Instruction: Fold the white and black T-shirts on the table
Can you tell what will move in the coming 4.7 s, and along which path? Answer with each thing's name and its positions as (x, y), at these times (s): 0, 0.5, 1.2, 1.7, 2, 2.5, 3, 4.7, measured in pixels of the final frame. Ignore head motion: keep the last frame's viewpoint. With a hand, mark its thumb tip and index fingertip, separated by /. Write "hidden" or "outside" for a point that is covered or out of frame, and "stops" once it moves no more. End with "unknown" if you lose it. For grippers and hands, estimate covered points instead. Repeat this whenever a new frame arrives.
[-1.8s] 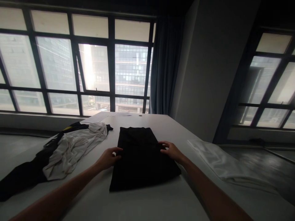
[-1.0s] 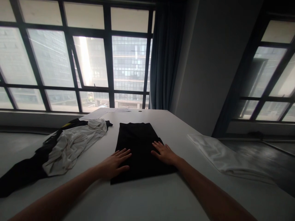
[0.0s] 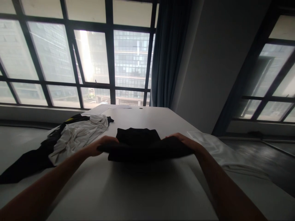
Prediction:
folded black T-shirt: (142, 146) (137, 143) (139, 141) (138, 140) (136, 140) (136, 140) (137, 142) (216, 144)
left hand: (116, 145)/(118, 145) (118, 142)/(118, 134) (137, 145)/(136, 137) (133, 138)/(127, 132) (136, 134)/(133, 129) (127, 133)/(125, 130) (128, 138)/(128, 135) (128, 145)/(128, 141)
right hand: (166, 141)/(161, 141) (157, 140)/(156, 133) (140, 147)/(141, 140) (142, 144)/(145, 138) (137, 137)/(139, 128) (145, 133)/(152, 131) (150, 131)/(152, 137) (216, 141)/(224, 142)

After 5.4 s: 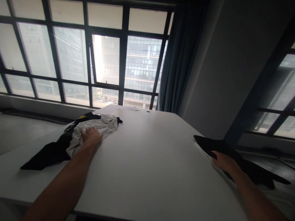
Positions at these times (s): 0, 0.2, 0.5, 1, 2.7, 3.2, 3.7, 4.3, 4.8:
crumpled white T-shirt: (106, 132) (109, 131) (117, 130) (144, 147) (147, 154) (159, 155) (159, 150) (152, 149) (145, 131)
right hand: (212, 157)/(210, 152) (203, 152)/(203, 147) (167, 142)/(166, 133) (164, 147)/(162, 145) (195, 135)/(194, 137) (192, 135)/(191, 134) (170, 159)/(165, 150) (172, 140)/(170, 139) (164, 120)/(154, 113)

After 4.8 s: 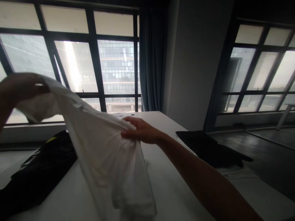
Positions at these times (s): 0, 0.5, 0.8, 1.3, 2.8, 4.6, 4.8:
crumpled white T-shirt: (108, 153) (143, 162) (144, 168) (124, 163) (127, 153) (127, 160) (128, 161)
right hand: (124, 138)/(117, 129) (178, 153)/(173, 144) (167, 148)/(165, 143) (148, 138)/(147, 134) (178, 161)/(165, 152) (179, 159)/(175, 152) (179, 159)/(175, 151)

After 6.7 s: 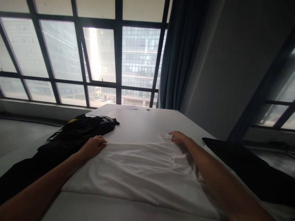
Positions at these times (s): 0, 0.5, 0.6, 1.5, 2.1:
left hand: (106, 144)/(108, 144) (98, 145)/(98, 144) (97, 148)/(97, 147) (98, 157)/(96, 158) (94, 164)/(98, 158)
right hand: (173, 140)/(168, 136) (200, 168)/(194, 160) (200, 172)/(194, 165) (194, 180)/(187, 160) (201, 175)/(188, 160)

